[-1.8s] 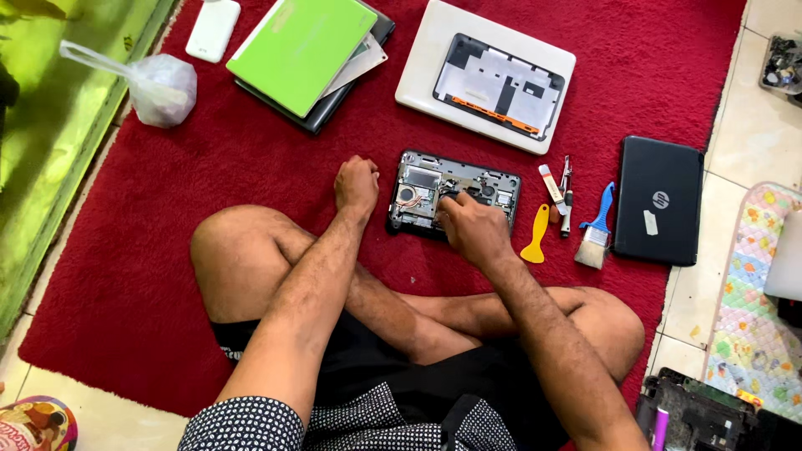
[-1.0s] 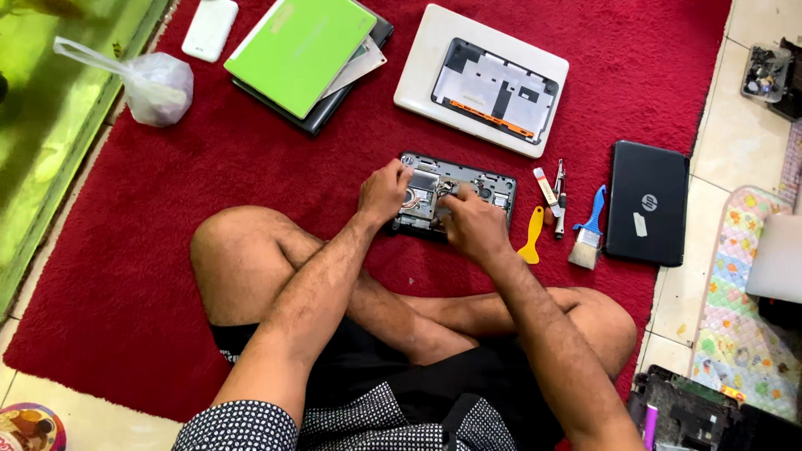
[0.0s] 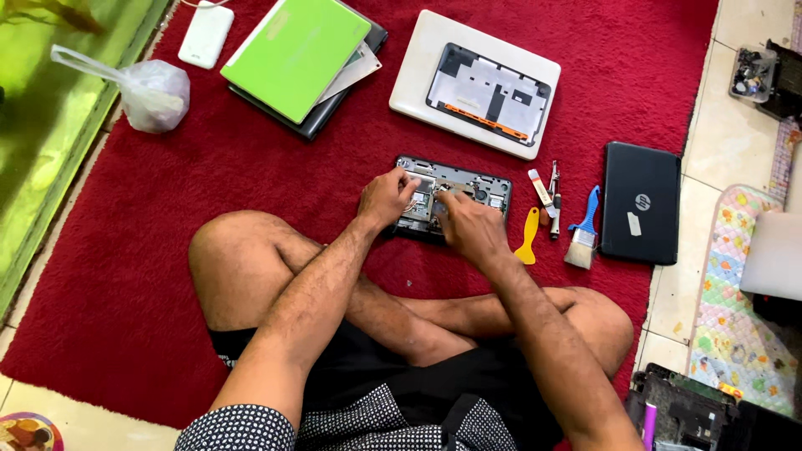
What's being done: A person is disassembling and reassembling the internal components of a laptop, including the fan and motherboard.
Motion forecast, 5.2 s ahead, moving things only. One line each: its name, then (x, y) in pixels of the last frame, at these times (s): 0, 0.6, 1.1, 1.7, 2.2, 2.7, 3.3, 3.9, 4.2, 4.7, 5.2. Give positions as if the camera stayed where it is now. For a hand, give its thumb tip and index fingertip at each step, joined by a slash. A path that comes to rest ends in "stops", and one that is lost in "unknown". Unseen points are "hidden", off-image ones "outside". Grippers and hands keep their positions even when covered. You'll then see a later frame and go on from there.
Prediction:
left hand: (418, 181)/(408, 189) (417, 186)/(413, 188) (418, 179)/(411, 189) (456, 201)/(456, 206) (453, 210)/(454, 206) (453, 211)/(451, 208) (456, 210)/(455, 212) (457, 218)/(456, 218) (448, 194)/(453, 203) (450, 198)/(450, 204) (449, 201)/(449, 207)
right hand: (440, 215)/(441, 199) (439, 222)/(438, 205) (437, 219)/(437, 210) (510, 219)/(533, 211) (504, 208)/(529, 203) (505, 207)/(528, 202) (506, 209)/(531, 201) (503, 211)/(527, 199) (508, 211)/(530, 201) (515, 213)/(526, 205) (507, 215)/(518, 207)

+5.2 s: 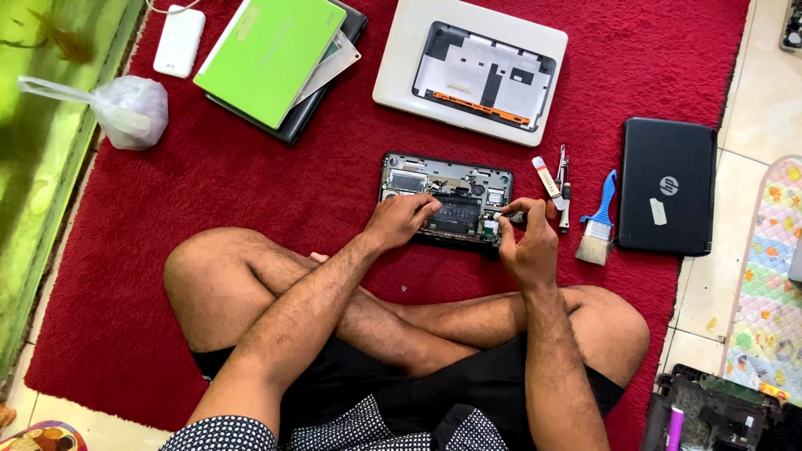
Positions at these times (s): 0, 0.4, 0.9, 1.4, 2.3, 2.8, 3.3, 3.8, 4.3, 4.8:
left hand: (436, 204)/(439, 208) (437, 203)/(439, 208) (437, 204)/(439, 209) (434, 205)/(437, 211) (432, 210)/(436, 205) (438, 190)/(437, 183) (436, 192)/(439, 194) (442, 194)/(437, 193) (438, 187)/(439, 181) (434, 188)/(436, 182)
right hand: (500, 217)/(510, 209) (498, 218)/(502, 210) (494, 213)/(506, 211) (489, 214)/(494, 204) (492, 211)/(494, 190) (495, 211)/(502, 181) (499, 205)/(507, 177) stops

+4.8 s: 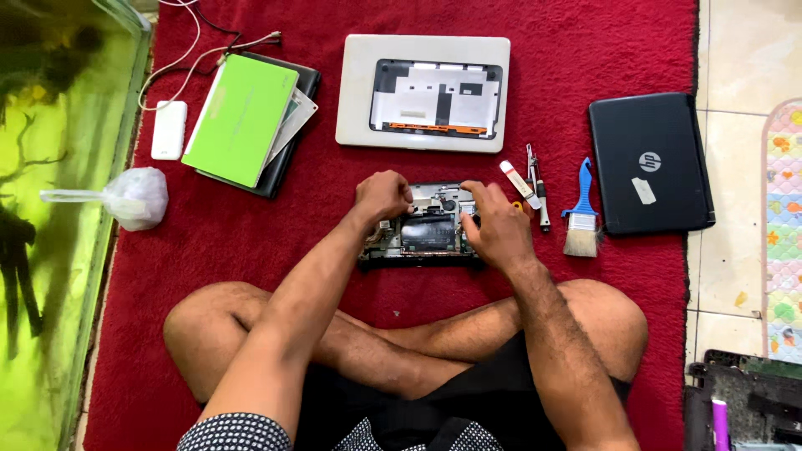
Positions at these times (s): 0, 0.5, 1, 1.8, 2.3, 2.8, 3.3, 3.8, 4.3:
black and silver precision screwdriver: hidden hidden hidden (416, 197) (414, 194) (447, 205) (480, 216) (512, 227) (497, 224)
left hand: (408, 211)/(409, 204) (404, 230)/(407, 215) (403, 230)/(401, 218) (398, 219)/(398, 211) (398, 217)/(395, 212) (397, 216)/(391, 215) (400, 221)/(398, 215) (393, 216)/(394, 206) (332, 234)/(330, 222)
right hand: (464, 218)/(462, 188) (459, 232)/(453, 215) (463, 236)/(459, 209) (406, 209)/(406, 204) (404, 211)/(405, 205) (406, 212)/(407, 207) (405, 214)/(409, 207) (500, 228)/(506, 196) (488, 243)/(496, 192)

